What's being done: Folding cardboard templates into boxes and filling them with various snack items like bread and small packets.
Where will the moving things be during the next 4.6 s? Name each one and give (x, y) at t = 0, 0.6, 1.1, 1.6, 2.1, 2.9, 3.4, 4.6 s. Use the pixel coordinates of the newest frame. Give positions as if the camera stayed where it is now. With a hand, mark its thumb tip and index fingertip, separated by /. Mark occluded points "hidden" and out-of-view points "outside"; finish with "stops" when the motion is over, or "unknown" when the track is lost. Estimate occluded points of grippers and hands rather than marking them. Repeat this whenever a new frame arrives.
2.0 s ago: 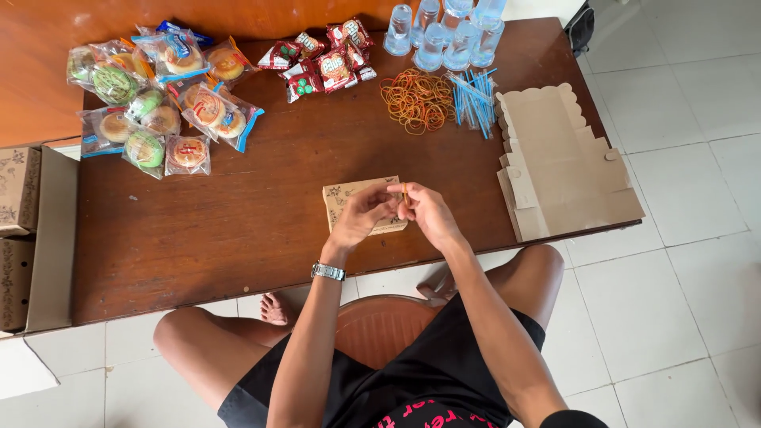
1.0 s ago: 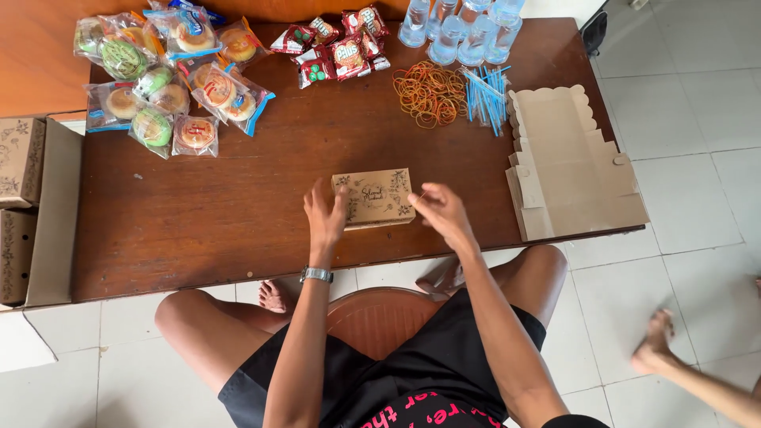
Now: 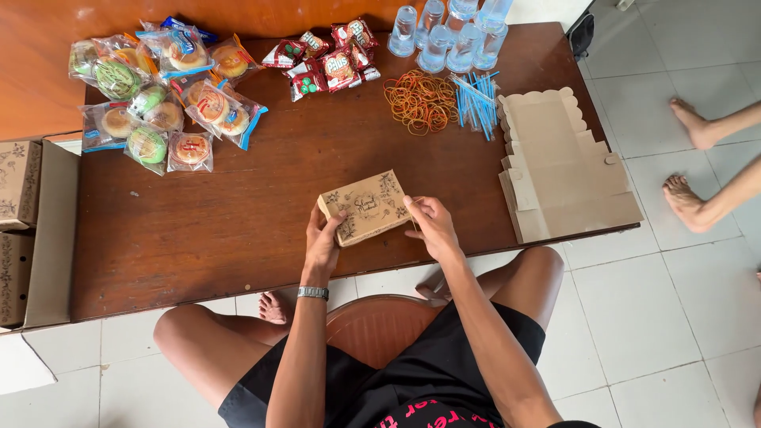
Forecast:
folded brown floral-print snack box: (365, 208) (371, 221) (370, 249) (405, 271) (410, 263) (413, 251) (390, 238) (371, 216)
yellow rubber band: hidden hidden hidden (414, 213) (417, 231) (416, 243) (394, 230) (376, 212)
left hand: (346, 209)/(322, 197) (314, 211)/(330, 204) (418, 174)/(418, 213) (392, 203)/(385, 206) (386, 229)/(364, 234) (383, 237)/(394, 215) (378, 234)/(381, 188) (366, 202)/(368, 193)
right hand: (406, 197)/(415, 199) (400, 205)/(408, 197) (393, 223)/(388, 199) (432, 245)/(421, 219) (454, 245)/(442, 210) (466, 228)/(448, 197) (442, 185)/(438, 166) (393, 237)/(394, 235)

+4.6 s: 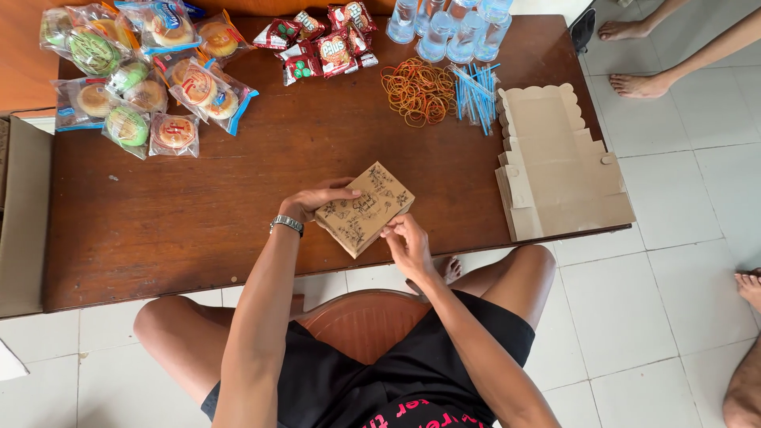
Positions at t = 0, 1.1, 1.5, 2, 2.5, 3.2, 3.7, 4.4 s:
folded brown floral-print snack box: (364, 209) (365, 219) (374, 189) stops
yellow rubber band: (370, 206) (372, 214) (378, 188) stops
left hand: (359, 195)/(362, 185) (365, 193)/(370, 185) (336, 184)/(333, 172) (342, 192)/(334, 173) (342, 190)/(331, 171) (333, 201)/(322, 180) (331, 212)/(333, 196) (381, 221)/(331, 193)
right hand: (386, 232)/(387, 229) (401, 201)/(396, 192) (407, 183)/(412, 175) (408, 184)/(410, 183) (411, 179)/(410, 165) (411, 179)/(409, 166) (416, 187)/(407, 177) (411, 182)/(408, 176)

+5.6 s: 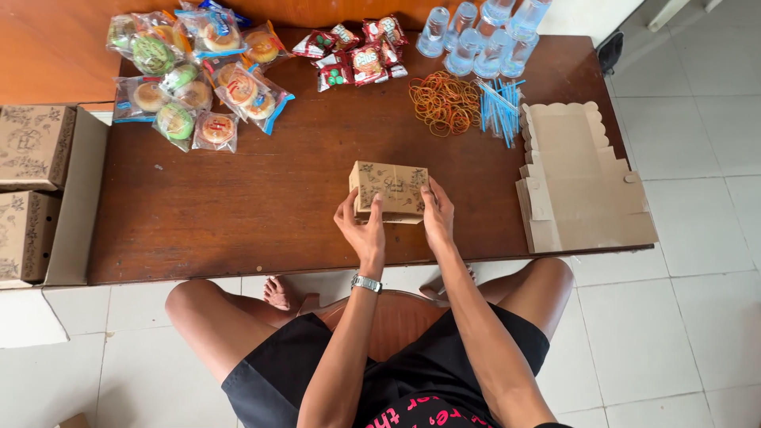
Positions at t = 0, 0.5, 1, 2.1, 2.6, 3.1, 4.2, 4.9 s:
folded brown floral-print snack box: (389, 191) (386, 190) (354, 192) (145, 163) (136, 154) (137, 144) (139, 137) (142, 136)
yellow rubber band: (394, 188) (390, 186) (356, 185) (138, 156) (131, 148) (131, 140) (133, 132) (137, 131)
green bun in clear wrapper: (175, 121) (175, 121) (175, 121) (175, 121) (169, 113) (166, 105) (169, 100) (171, 99)
left hand: (381, 198)/(359, 191) (382, 193)/(342, 202) (358, 199)/(313, 216) (146, 173)/(129, 190) (155, 169)/(123, 177) (165, 161)/(133, 167) (163, 151)/(131, 159) (164, 154)/(138, 160)
right hand: (421, 185)/(427, 177) (413, 190)/(424, 178) (386, 202)/(396, 183) (395, 220)/(396, 207) stops

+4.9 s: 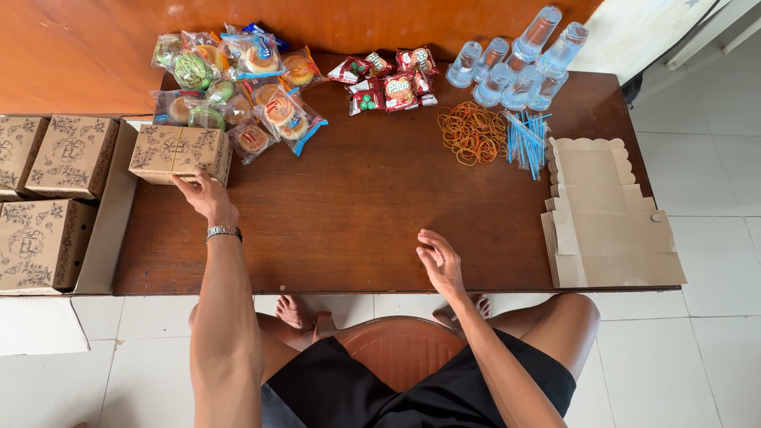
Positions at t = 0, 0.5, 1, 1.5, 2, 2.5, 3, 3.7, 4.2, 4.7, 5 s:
flat scalloped cardboard box template: (604, 214) (604, 214) (604, 214) (604, 214) (604, 214) (611, 217) (612, 208) (649, 180) (555, 149) (421, 202) (408, 201)
left hand: (195, 171)/(170, 175) (198, 170)/(170, 172) (199, 170)/(172, 174) (207, 179)/(187, 181) (360, 242)/(344, 220) (359, 243)/(344, 222) (358, 244)/(344, 223) (359, 242)/(344, 221) (358, 245)/(343, 223) (355, 246)/(344, 227) (338, 245)/(355, 247)
right hand: (418, 249)/(418, 239) (418, 249)/(418, 240) (418, 248)/(419, 239) (425, 249)/(425, 237) (555, 233)/(566, 228) (565, 237)/(573, 235) (617, 230)/(611, 227) (703, 202)/(690, 207) (568, 190)/(562, 184) (397, 221)/(396, 209) (372, 222)/(373, 216)

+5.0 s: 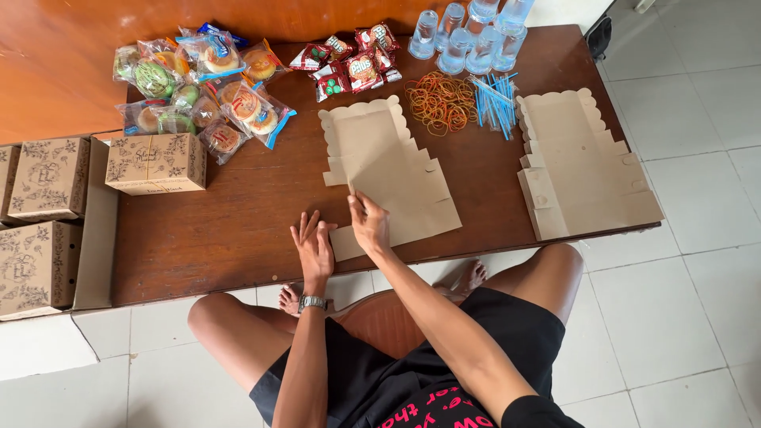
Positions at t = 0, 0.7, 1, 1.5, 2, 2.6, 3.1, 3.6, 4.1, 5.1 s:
left hand: (321, 225)/(338, 226) (369, 259)/(359, 220) (356, 257)/(347, 221) (351, 252)/(343, 224) (341, 240)/(339, 229) (327, 211)/(327, 222) (329, 202)/(322, 201) (332, 210)/(329, 202) (341, 219)/(344, 215) (377, 220)/(349, 211)
right hand: (350, 199)/(352, 193) (423, 239)/(423, 207) (430, 248)/(428, 214) (435, 242)/(430, 215) (440, 230)/(437, 217) (441, 202)/(445, 206) (437, 206)/(451, 189) (436, 207)/(435, 198) (437, 210)/(427, 204) (411, 208)/(428, 204)

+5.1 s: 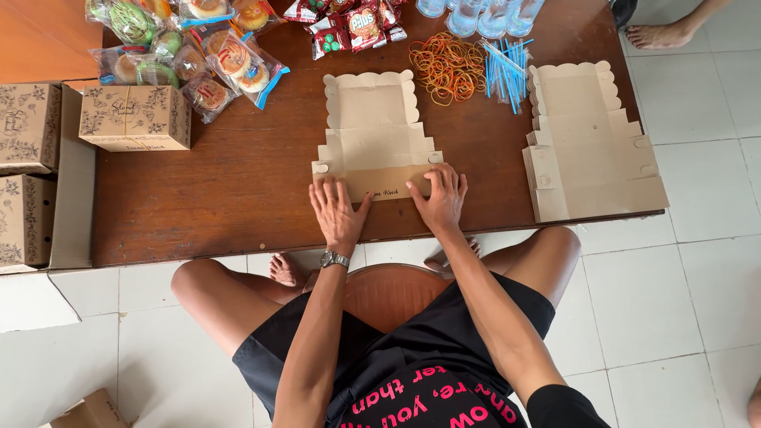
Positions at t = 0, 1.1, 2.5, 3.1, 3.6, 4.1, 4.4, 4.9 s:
left hand: (372, 194)/(343, 183) (371, 197)/(349, 184) (351, 205)/(348, 186) (348, 210)/(344, 189) (342, 214)/(342, 192) (343, 221)/(342, 194) (342, 220)/(343, 192) (333, 209)/(337, 193)
right hand: (408, 183)/(426, 180) (414, 180)/(426, 180) (423, 191)/(426, 179) (414, 204)/(418, 183) (427, 206)/(427, 187) (426, 206)/(425, 187) (429, 201)/(422, 183) (437, 207)/(430, 188)

